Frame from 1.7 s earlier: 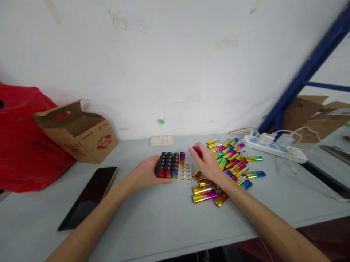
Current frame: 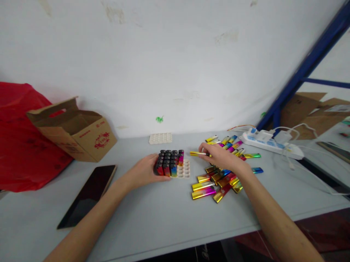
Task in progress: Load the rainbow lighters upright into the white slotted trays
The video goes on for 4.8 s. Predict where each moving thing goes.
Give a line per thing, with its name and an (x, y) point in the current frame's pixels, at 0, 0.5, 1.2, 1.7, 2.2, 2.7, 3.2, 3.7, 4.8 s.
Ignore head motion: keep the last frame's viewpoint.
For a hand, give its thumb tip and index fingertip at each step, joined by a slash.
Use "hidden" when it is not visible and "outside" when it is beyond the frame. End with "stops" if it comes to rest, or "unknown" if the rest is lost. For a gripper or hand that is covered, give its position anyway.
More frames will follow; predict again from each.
silver and gold lighter: (199, 154) (195, 151) (193, 153) (194, 150) (188, 161) (182, 163) stops
red and gold lighter: (205, 178) (205, 178) (205, 178) (205, 178) (205, 178) (205, 178) (205, 178) (202, 175) (197, 147)
right hand: (200, 156)/(199, 155) (191, 144)/(194, 152) (183, 152)/(196, 161) (185, 150)/(193, 157) (182, 156)/(184, 159) (179, 165)/(182, 159) (186, 165)/(189, 163) (197, 177)/(198, 175) (192, 143)/(192, 143)

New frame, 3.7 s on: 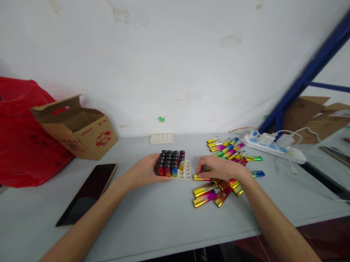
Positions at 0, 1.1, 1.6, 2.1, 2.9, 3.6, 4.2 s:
red and gold lighter: (202, 177) (198, 148) (199, 151) (198, 152) (183, 164) (181, 167) (181, 167)
silver and gold lighter: (204, 189) (204, 189) (204, 189) (204, 189) (204, 189) (204, 189) (197, 166)
right hand: (198, 178)/(198, 176) (194, 144)/(193, 144) (187, 146)/(197, 159) (188, 150)/(196, 159) (179, 166)/(181, 160) (190, 183)/(192, 176) (195, 172)/(196, 169)

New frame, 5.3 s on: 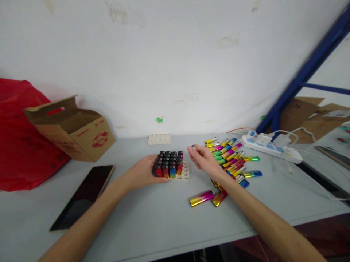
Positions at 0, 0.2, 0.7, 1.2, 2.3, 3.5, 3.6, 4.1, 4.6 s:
silver and gold lighter: (194, 148) (196, 150) (192, 149) (180, 171) stops
magenta and gold lighter: (202, 198) (202, 198) (202, 198) (202, 198) (192, 192) (188, 151) (190, 153) (194, 153) (198, 153)
right hand: (187, 147)/(194, 159) (186, 150)/(197, 162) (185, 150)/(191, 159) (177, 168)/(177, 165) (189, 200)/(193, 193) (188, 150)/(186, 151) (187, 147)/(187, 153) (188, 144)/(196, 161) (186, 150)/(195, 160)

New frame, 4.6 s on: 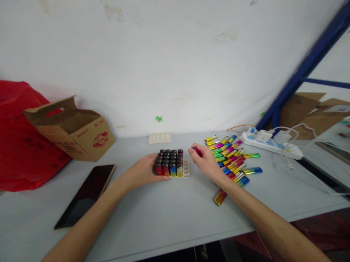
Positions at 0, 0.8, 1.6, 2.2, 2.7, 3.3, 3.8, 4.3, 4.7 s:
magenta and gold lighter: (197, 151) (188, 154) stops
silver and gold lighter: (211, 138) (211, 138) (203, 143) (198, 146) (198, 146) (194, 148) (195, 143) (187, 158) (187, 160)

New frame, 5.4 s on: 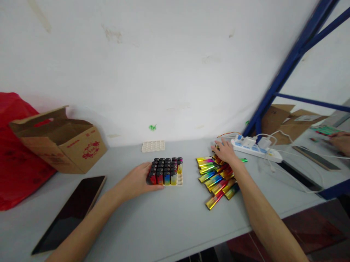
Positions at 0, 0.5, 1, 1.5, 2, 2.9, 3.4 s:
silver and gold lighter: hidden (203, 154) (195, 152) (195, 147) (190, 156) (180, 170) (180, 171)
right hand: (212, 146)/(213, 142) (198, 156)/(197, 153) (196, 156)/(191, 148) (189, 146)/(191, 150) (182, 155)/(191, 164) (177, 169)/(178, 167) (190, 158)/(188, 158)

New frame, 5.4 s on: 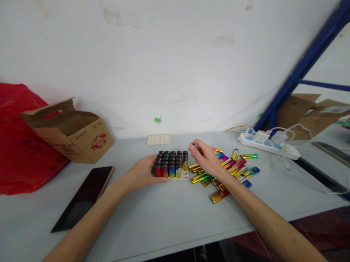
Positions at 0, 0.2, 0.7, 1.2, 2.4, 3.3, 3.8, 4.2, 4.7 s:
silver and gold lighter: (195, 146) (192, 149) (185, 167) (185, 168) (185, 168) (185, 168) hidden hidden hidden
blue and gold lighter: hidden hidden hidden (203, 156) (193, 146) (199, 147) (186, 169) stops
right hand: (187, 146)/(192, 153) (186, 150)/(188, 155) (182, 166)/(183, 162) (195, 150)/(194, 151) (186, 147)/(188, 149) (189, 145)/(192, 151) (178, 168)/(181, 165) (179, 172)/(185, 165) (179, 179)/(187, 170)

